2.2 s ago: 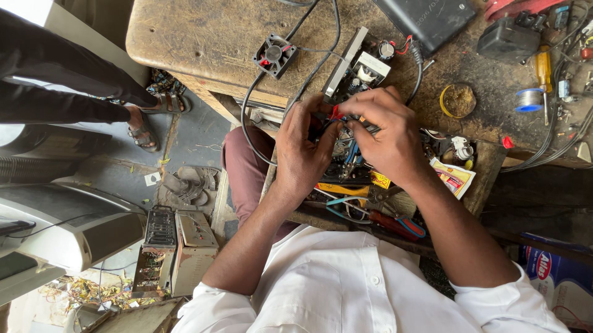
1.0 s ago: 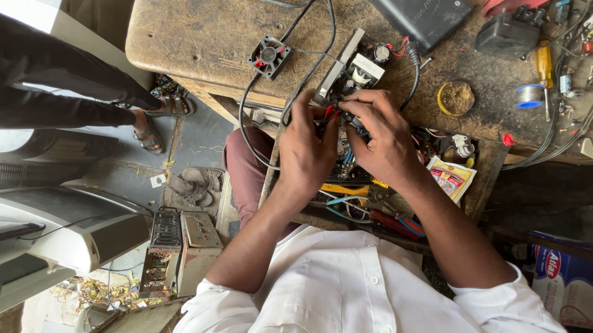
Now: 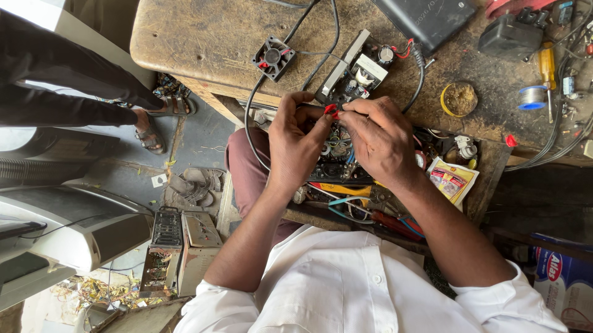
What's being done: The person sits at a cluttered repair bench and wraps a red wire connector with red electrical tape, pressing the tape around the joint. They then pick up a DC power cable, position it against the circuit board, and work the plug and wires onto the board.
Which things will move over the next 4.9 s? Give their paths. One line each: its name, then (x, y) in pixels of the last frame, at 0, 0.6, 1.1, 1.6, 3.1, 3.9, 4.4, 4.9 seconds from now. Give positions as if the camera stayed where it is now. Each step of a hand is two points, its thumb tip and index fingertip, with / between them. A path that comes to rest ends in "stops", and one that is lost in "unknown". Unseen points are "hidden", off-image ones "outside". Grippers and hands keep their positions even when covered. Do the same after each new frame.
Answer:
right hand: (349, 119)/(345, 113) (348, 104)/(348, 95) (338, 118)/(335, 106) (336, 121)/(335, 107) (337, 119)/(336, 107) (339, 125)/(334, 105) (339, 118)/(334, 106) (337, 115)/(335, 109)

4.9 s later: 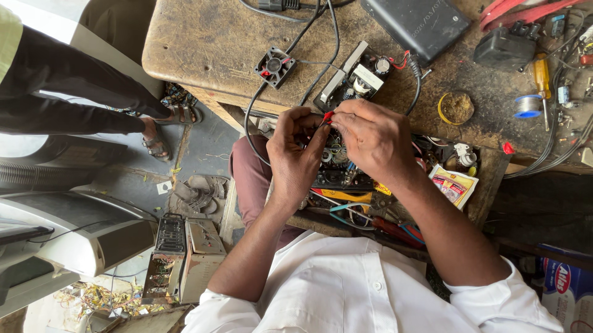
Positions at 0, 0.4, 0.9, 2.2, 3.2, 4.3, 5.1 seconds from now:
black power cord with socket end: (248, 109) (249, 111) (250, 111) (254, 113) (260, 110) (248, 118) (238, 119)
left hand: (327, 126)/(311, 110) (328, 119)/(319, 104) (322, 118)/(312, 104) (320, 122)/(316, 101) (319, 117)/(321, 106) (330, 104)/(323, 110) (335, 102)/(327, 116)
right hand: (337, 123)/(336, 117) (341, 121)/(339, 113) (340, 120)/(336, 109) (341, 133)/(335, 122) (338, 130)/(332, 118) (345, 127)/(339, 116) (352, 124)/(344, 115)

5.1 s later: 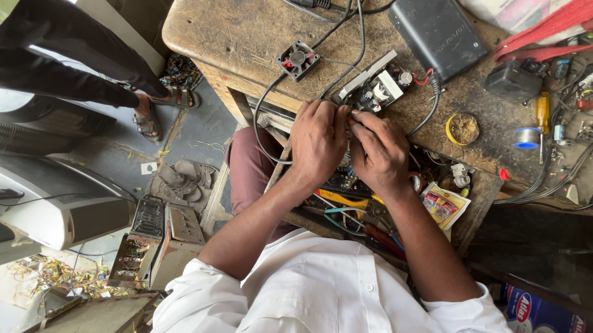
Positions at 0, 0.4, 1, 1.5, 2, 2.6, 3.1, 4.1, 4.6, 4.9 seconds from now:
small black cooling fan: (298, 60) (298, 60) (298, 60) (300, 34) (315, 27) (328, 34) (323, 45) stops
black power cord with socket end: (258, 104) (258, 104) (276, 152) (276, 152) (276, 152) outside (296, 82) hidden hidden hidden
left hand: (345, 106)/(335, 119) (325, 126)/(321, 122) (312, 90)/(280, 51) (309, 60)/(283, 8) (325, 56)/(304, 10) (316, 14)/outside (362, 25)/(333, 2) unknown
right hand: (358, 130)/(353, 120) (357, 130)/(353, 118) (510, 129)/(525, 110) (508, 125)/(521, 113) (507, 127)/(515, 116) (497, 128)/(501, 121) (491, 120)/(493, 118) (493, 126)/(492, 123) (501, 129)/(496, 124) (502, 129)/(497, 125)

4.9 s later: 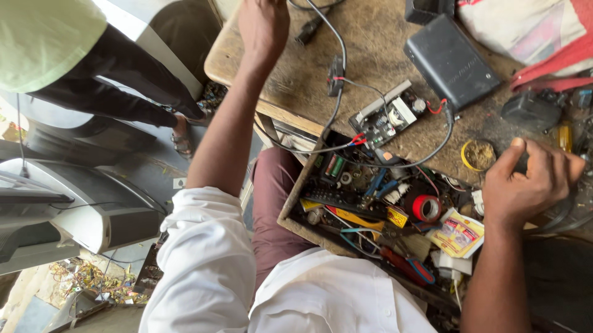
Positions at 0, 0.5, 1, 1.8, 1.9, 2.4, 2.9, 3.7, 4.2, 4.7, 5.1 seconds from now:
black power cord with socket end: hidden (248, 113) (259, 88) (242, 138) (219, 136) (200, 132) (223, 133) (265, 50) (255, 31) (201, 150) (210, 189)
black cable with three-pin plug: (335, 32) (335, 32) (335, 32) outside outside (371, 3) (371, 3) (353, 3) (318, 17) (323, 56) (351, 17)
right hand: (526, 157)/(520, 154) (520, 152)/(515, 150) (522, 148)/(534, 138) outside outside (313, 72)/(335, 55) (344, 6)/outside (331, 32)/(320, 6) (317, 27)/(320, 11) (440, 39)/(448, 37) (535, 144)/(539, 131)

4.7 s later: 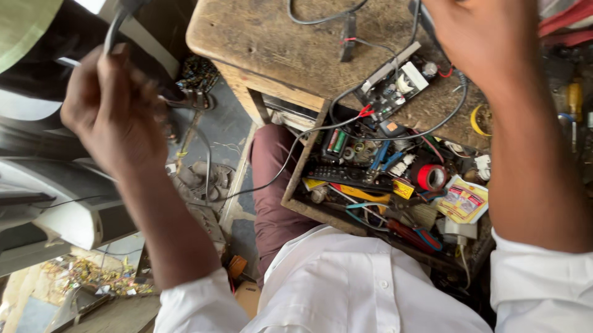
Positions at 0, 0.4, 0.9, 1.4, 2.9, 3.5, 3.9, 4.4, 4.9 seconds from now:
black power cord with socket end: (199, 134) (209, 175) (229, 168) (243, 168) (302, 126) (309, 107) (282, 115) (287, 125) (293, 127)
black cable with three-pin plug: (324, 19) outside stops
left hand: (110, 61)/(123, 60) (140, 161)/(152, 158) (187, 150)/(200, 156) (201, 147)/(213, 157) (326, 108)/(319, 90) (329, 89)/(315, 69) (306, 98)/(280, 74) (312, 111)/(279, 91) (315, 111)/(284, 91)
right hand: outside (550, 104)/(553, 90) (490, 194)/(489, 189) (422, 205)/(427, 199) (397, 158)/(387, 157) (393, 172)/(382, 168) (395, 170)/(384, 162) (426, 191)/(430, 169) (503, 266)/(562, 253)

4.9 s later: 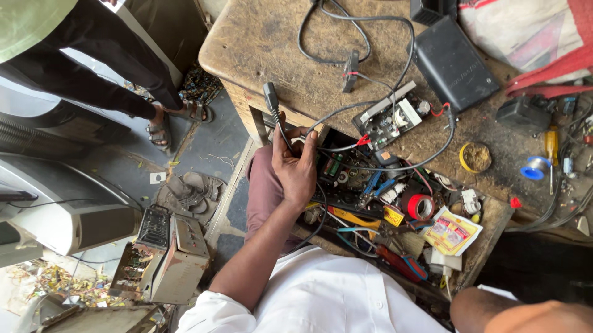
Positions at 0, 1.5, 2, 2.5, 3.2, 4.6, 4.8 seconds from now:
black power cord with socket end: (290, 148) (309, 122) (319, 127) (300, 137) (265, 149) (257, 150) (261, 153)
left hand: (312, 135)/(284, 113) (333, 123)/(326, 117) (340, 119)/(316, 97) (324, 136)/(324, 131) (288, 137)/(257, 110) (281, 141)/(253, 115) (282, 142)/(255, 115)
right hand: (486, 300)/(541, 291) (379, 25)/(385, 4) unknown

